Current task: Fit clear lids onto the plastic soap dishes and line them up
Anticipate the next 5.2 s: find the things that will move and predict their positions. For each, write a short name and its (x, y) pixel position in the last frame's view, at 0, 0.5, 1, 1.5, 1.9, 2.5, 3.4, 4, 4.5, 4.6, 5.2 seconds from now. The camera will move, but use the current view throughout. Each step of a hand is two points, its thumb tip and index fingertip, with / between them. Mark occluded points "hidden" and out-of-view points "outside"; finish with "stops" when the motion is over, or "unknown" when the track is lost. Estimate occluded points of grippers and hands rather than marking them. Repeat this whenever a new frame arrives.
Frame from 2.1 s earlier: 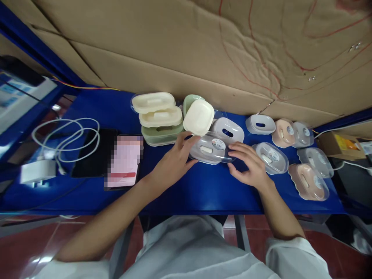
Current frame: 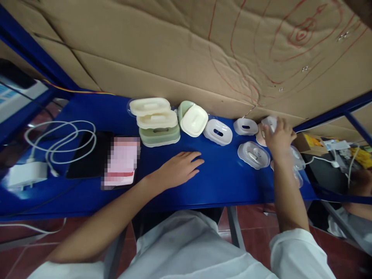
lavender soap dish: (218, 132) (217, 134) (222, 135) (205, 146) (201, 152) (201, 150) (200, 147) (220, 124) stops
cream soap dish base: (194, 120) (194, 120) (195, 135) (198, 156) hidden hidden hidden hidden hidden hidden hidden
clear lid with sticker: hidden hidden (210, 123) (210, 123) (210, 123) (204, 145) (200, 144) (220, 122) stops
lavender soap dish: (246, 126) (246, 126) (246, 126) (246, 126) (246, 126) (246, 126) (246, 126) (247, 129) (226, 136) (217, 146) (207, 144)
cream soap dish base: (157, 120) (157, 120) (157, 120) (157, 120) (157, 120) (157, 120) (157, 120) (157, 120) (163, 129) (174, 139) (189, 154)
left hand: (197, 169)/(203, 162) (192, 152)/(202, 139) (193, 156)/(192, 150) (191, 159)/(198, 151) (192, 163)/(190, 158) (194, 159)/(202, 147) (193, 157)/(197, 146) (185, 147)/(192, 132) (179, 140)/(183, 135) (187, 148)/(191, 144) (189, 161)/(197, 137)
right hand: (262, 127)/(273, 118) (216, 146)/(210, 140) (224, 147)/(220, 139) (204, 163)/(194, 157) (214, 144)/(209, 135) (223, 138)/(219, 138) (207, 158)/(202, 143) (236, 136)/(239, 127) (221, 148)/(217, 136) (211, 156)/(207, 145) (209, 157)/(202, 147)

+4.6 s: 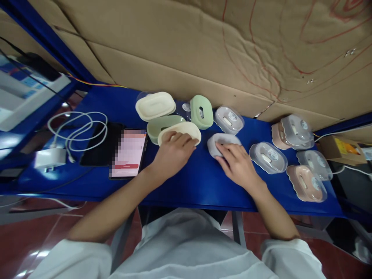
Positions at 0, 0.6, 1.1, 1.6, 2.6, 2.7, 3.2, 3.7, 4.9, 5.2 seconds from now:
lavender soap dish: (224, 145) (214, 142) (206, 151) (205, 155) (211, 156) (209, 154) (209, 146) (207, 145) (211, 162) (237, 143)
cream soap dish base: (180, 134) (195, 151) (196, 164) hidden hidden hidden hidden hidden hidden hidden
clear lid with sticker: hidden hidden hidden hidden (212, 146) (209, 147) (209, 142) (207, 141) (212, 158) (237, 139)
left hand: (193, 145)/(197, 141) (194, 159)/(203, 134) (194, 167)/(205, 148) (194, 138)/(198, 127) (204, 155)/(214, 140) (205, 158)/(211, 139) (201, 155)/(210, 141) (200, 152)/(208, 140) (202, 172)/(214, 154) (203, 152)/(208, 133)
right hand: (218, 156)/(214, 143) (215, 157)/(209, 145) (206, 166)/(194, 159) (207, 165)/(199, 154) (219, 159)/(218, 135) (216, 158)/(214, 139) (215, 159)/(210, 142) (213, 158)/(208, 142) (223, 156)/(227, 128) (238, 157)/(244, 130)

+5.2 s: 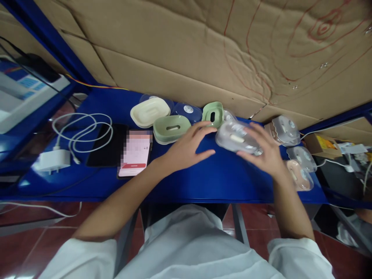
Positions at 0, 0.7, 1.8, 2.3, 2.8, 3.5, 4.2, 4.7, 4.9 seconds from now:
lavender soap dish: (238, 140) (251, 128) stops
clear lid with sticker: (239, 136) (251, 125) stops
green soap dish: (172, 129) (202, 134) (209, 144) (203, 144) (203, 143) (206, 146) stops
cream soap dish base: (170, 142) (178, 137) (206, 154) hidden hidden hidden hidden hidden hidden
green soap dish: (213, 115) (213, 115) (213, 115) (213, 115) (221, 126) (206, 141) (206, 141) (218, 134) (223, 134)
left hand: (209, 149)/(213, 132) (206, 148)/(210, 145) (196, 158)/(205, 133) (192, 155)/(199, 132) (194, 156)/(202, 123) (196, 155)/(200, 137) (195, 154)/(204, 136) (189, 153)/(202, 139) (183, 128)/(194, 120)
right hand: (239, 152)/(244, 129) (248, 128)/(251, 119) (218, 158)/(210, 149) (220, 139)/(212, 129) (236, 135)/(226, 133) (214, 156)/(211, 141) (214, 155)/(211, 147) (223, 144)/(223, 140) (225, 144)/(225, 140)

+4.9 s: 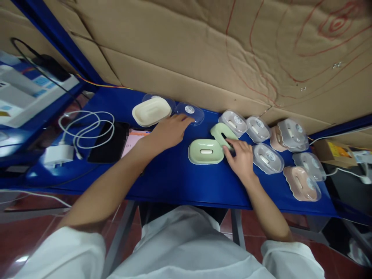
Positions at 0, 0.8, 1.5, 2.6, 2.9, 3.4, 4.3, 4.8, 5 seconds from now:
green soap dish: (206, 151) (206, 151) (214, 153) (211, 146) (210, 146) (209, 146) (256, 122) stops
clear lid with sticker: (189, 113) (200, 132) (210, 148) (211, 144) (210, 143) (209, 143) (257, 119) stops
green soap dish: (224, 136) (222, 139) (224, 138) (206, 119) stops
cream soap dish base: (152, 111) (152, 111) (152, 111) (152, 111) (152, 111) (152, 111) (153, 108) (195, 141) (202, 146)
left hand: (183, 129)/(195, 121) (204, 136)/(202, 130) (205, 159)/(213, 150) (203, 154)/(212, 148) (204, 155)/(214, 150) (207, 155)/(215, 150) (163, 124)/(158, 114) (185, 148)/(193, 144) (193, 154)/(201, 149)
right hand: (225, 147)/(226, 142) (217, 153)/(216, 138) (234, 147)/(233, 139) (213, 161)/(227, 132) (215, 160)/(219, 136) (214, 161)/(219, 137) (252, 130)/(272, 117) (219, 142)/(216, 129) (221, 142)/(216, 130)

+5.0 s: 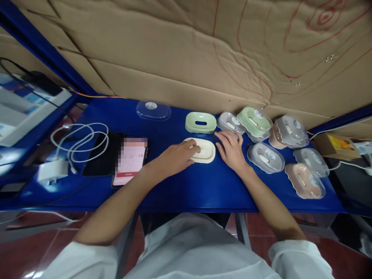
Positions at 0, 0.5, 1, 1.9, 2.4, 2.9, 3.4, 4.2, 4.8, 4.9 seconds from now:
green soap dish: (201, 122) (201, 122) (190, 127) (203, 139) (199, 145) (203, 147) (205, 145) (201, 143) (199, 146) (198, 147)
clear lid with sticker: (153, 110) (153, 110) (153, 110) (153, 110) (173, 125) (204, 141) (207, 142) (203, 142) (201, 147) (200, 148)
left hand: (190, 159)/(198, 153) (195, 143)/(200, 129) (185, 138)/(190, 135) (196, 151)/(199, 150) (169, 134)/(176, 125) (197, 151)/(203, 136) (202, 156)/(209, 138) (197, 153)/(203, 138) (197, 155)/(199, 143) (196, 157)/(197, 146)
right hand: (218, 145)/(212, 133) (215, 147)/(208, 136) (206, 160)/(203, 145) (211, 153)/(206, 146) (210, 158)/(205, 147) (208, 160)/(215, 135) (210, 157)/(213, 137) (208, 156)/(210, 135) (207, 157)/(206, 139) (207, 157)/(204, 140)

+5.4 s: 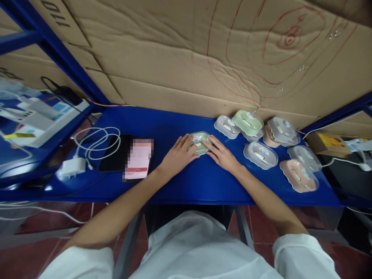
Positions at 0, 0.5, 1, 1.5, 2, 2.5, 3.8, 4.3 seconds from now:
lavender soap dish: (227, 128) (227, 128) (227, 128) (227, 128) (227, 128) (226, 128) (214, 134) (214, 134)
lavender soap dish: (252, 136) (252, 136) (252, 136) (252, 136) (252, 136) (252, 136) (247, 129) (246, 131)
green soap dish: (247, 123) (245, 120) (204, 142) (210, 146) (208, 142) stops
clear lid with sticker: (248, 121) (245, 117) (205, 139) (216, 140) (214, 133) stops
green soap dish: (201, 144) (181, 132) (173, 144) (178, 141) (180, 138) (182, 124) stops
clear lid with sticker: (201, 141) (181, 129) (174, 125) (170, 113) stops
left hand: (197, 156)/(196, 148) (178, 139)/(177, 129) (175, 133)/(173, 126) (182, 152)/(178, 147) (181, 142)/(183, 140) (183, 141)/(189, 136) (199, 170)/(201, 166) (200, 170)/(201, 168)
right hand: (208, 153)/(202, 141) (239, 124)/(253, 111) (204, 151)/(206, 135) (212, 141)/(214, 135) (204, 153)/(206, 146) (230, 128)/(227, 119) (246, 130)/(250, 124) (246, 131)/(247, 128)

